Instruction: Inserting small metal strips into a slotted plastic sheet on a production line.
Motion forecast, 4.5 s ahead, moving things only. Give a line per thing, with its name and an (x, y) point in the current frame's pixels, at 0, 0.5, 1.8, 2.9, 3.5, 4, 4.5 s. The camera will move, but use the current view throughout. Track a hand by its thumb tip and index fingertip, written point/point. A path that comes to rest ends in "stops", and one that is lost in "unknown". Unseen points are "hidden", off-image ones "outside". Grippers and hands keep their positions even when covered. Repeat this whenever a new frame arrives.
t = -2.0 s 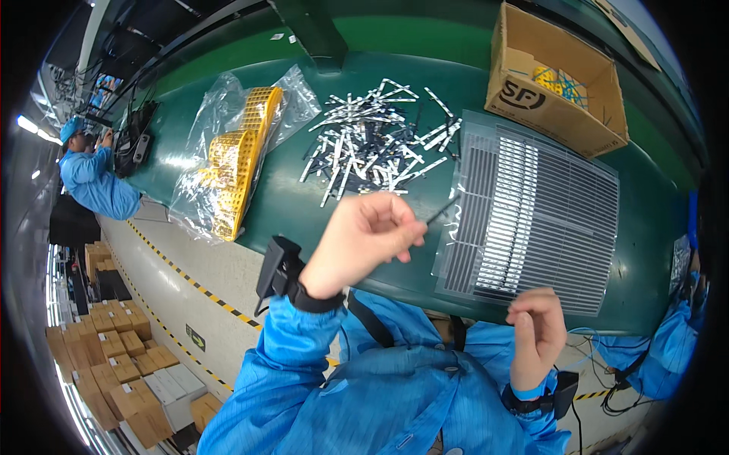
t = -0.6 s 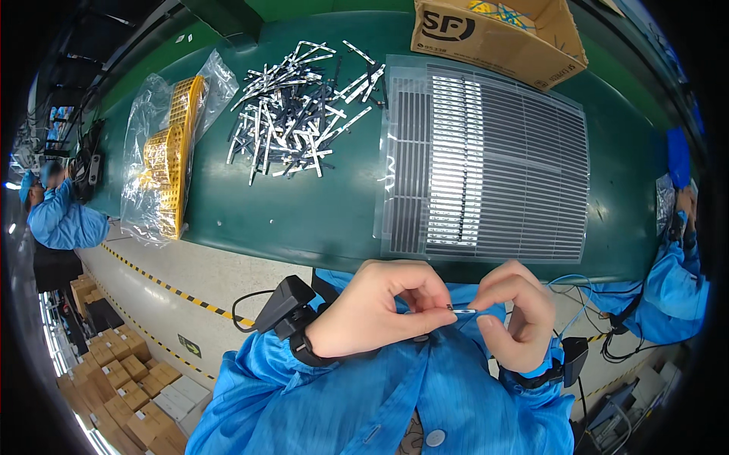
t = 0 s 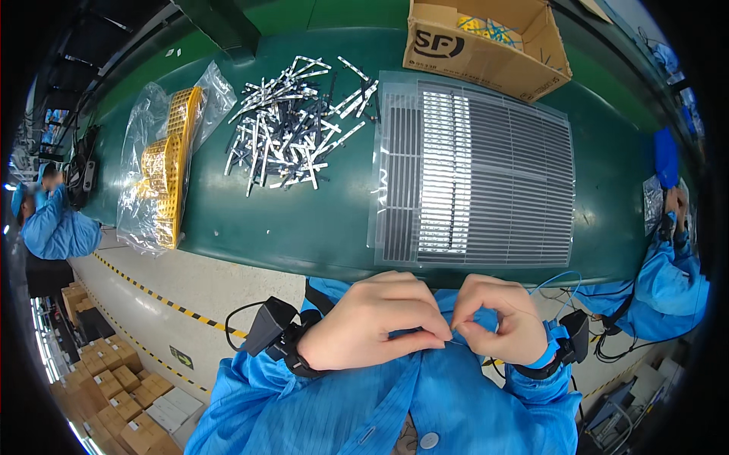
thin metal strip: (451, 337) hidden (442, 308) (448, 267) (446, 265) stops
left hand: (437, 344)/(443, 330) (380, 329)/(360, 330) (423, 310)/(438, 257) (398, 286)/(419, 267) stops
right hand: (460, 329)/(457, 324) (463, 241)/(462, 235) (449, 315)/(457, 303) (472, 276)/(472, 274) (471, 273)/(473, 271) (471, 272)/(471, 269) (467, 271)/(469, 266)

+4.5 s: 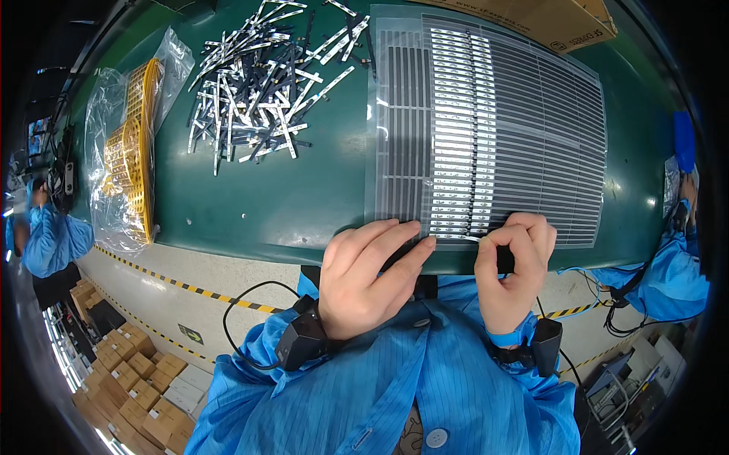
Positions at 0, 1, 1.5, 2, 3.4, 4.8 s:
thin metal strip: hidden hidden hidden hidden (300, 135) (465, 285)
left hand: (402, 269)/(427, 243) (423, 279)/(443, 242) (421, 275)/(444, 240) (417, 269)/(444, 236) (296, 145)/(302, 118) (440, 291)/(446, 283)
right hand: (485, 249)/(487, 245) (478, 242)/(483, 237) (481, 237)/(488, 231) (487, 268)/(487, 234) (502, 263)/(505, 237) (487, 282)/(488, 279)

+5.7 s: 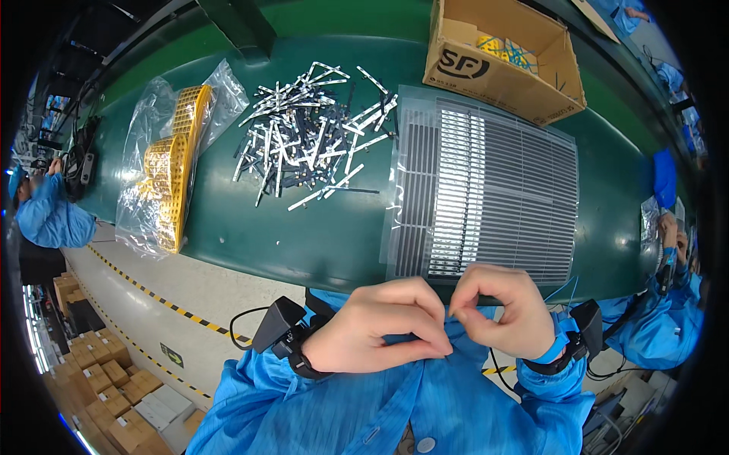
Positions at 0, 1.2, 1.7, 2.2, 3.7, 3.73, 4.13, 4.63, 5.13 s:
thin metal strip: hidden (427, 308) (445, 322) (444, 314) (360, 252) (363, 252) (378, 260) (381, 271) (442, 310)
left hand: (435, 358)/(445, 349) (419, 322)/(424, 303) (424, 332)/(444, 270) (427, 324)/(450, 271) (346, 266)/(324, 240) (347, 267)/(326, 240) (361, 271)/(342, 243) (366, 281)/(348, 257) (410, 312)/(410, 293)
right hand: (460, 316)/(457, 312) (556, 58)/(556, 54) (486, 298)/(493, 285) (456, 332)/(461, 324) (580, 52)/(569, 42) (580, 53)/(569, 43) (574, 66)/(572, 42) (607, 82)/(608, 80) (471, 314)/(477, 297)

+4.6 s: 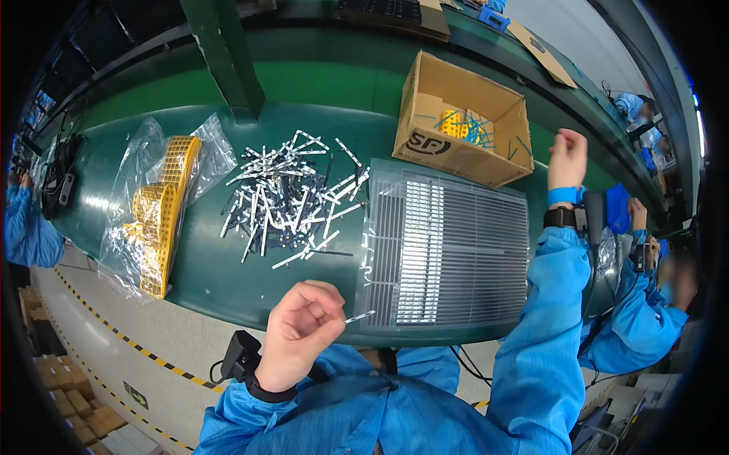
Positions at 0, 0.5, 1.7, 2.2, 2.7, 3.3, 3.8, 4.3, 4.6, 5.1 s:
thin metal strip: (359, 317) (412, 348) (420, 331) (419, 329) (418, 328) (415, 326) (411, 326) (410, 325) (411, 325) (414, 319)
left hand: (345, 327)/(330, 307) (383, 352)/(383, 335) (371, 347)/(396, 331) (372, 345)/(398, 328) (376, 343)/(397, 328) (368, 346)/(393, 329) (367, 344)/(391, 329) (366, 344)/(390, 328) (366, 343)/(391, 330) (371, 345)/(388, 335)
right hand: (556, 133)/(558, 132) (437, 349)/(441, 335) (442, 335)/(447, 333) (441, 334)/(446, 332) (441, 332)/(446, 331) (435, 330)/(441, 327) (434, 328)/(439, 327) (432, 327)/(438, 325) (434, 324)/(441, 322) (442, 317)/(452, 319)

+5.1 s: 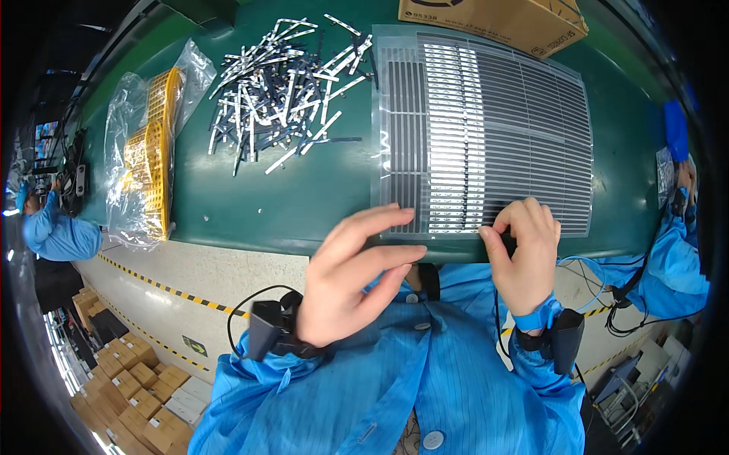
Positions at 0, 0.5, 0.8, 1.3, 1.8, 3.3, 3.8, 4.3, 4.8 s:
dark-framed eyeglasses: hidden hidden hidden (175, 347) (330, 362) hidden hidden hidden hidden
right hand: (490, 230)/(503, 233) (484, 260)/(481, 238) (491, 269)/(494, 256) (387, 312)/(382, 305) (366, 303)/(358, 279) outside/(504, 440) unknown

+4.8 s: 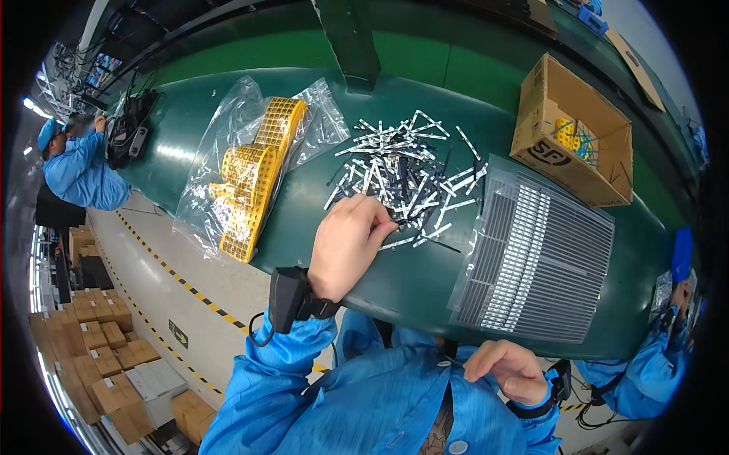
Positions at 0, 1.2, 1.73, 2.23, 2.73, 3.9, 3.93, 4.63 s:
slotted plastic sheet with rows of metal strips: (541, 259) (535, 262) (538, 280) (531, 279) (533, 287) (518, 278) (518, 277) (529, 272)
left hand: (389, 228)/(381, 223) (464, 332)/(481, 312) (484, 366)/(518, 310) (500, 345)/(540, 285) (483, 377)/(535, 330) (455, 354)/(497, 319) (450, 354)/(496, 310) (405, 244)/(411, 227)
right hand: (504, 389)/(478, 371) (568, 324)/(589, 290) (521, 379)/(553, 346) (512, 369)/(541, 325) (568, 360)/(602, 345) (513, 367)/(512, 365) (511, 366)/(511, 363) (544, 387)/(543, 387)

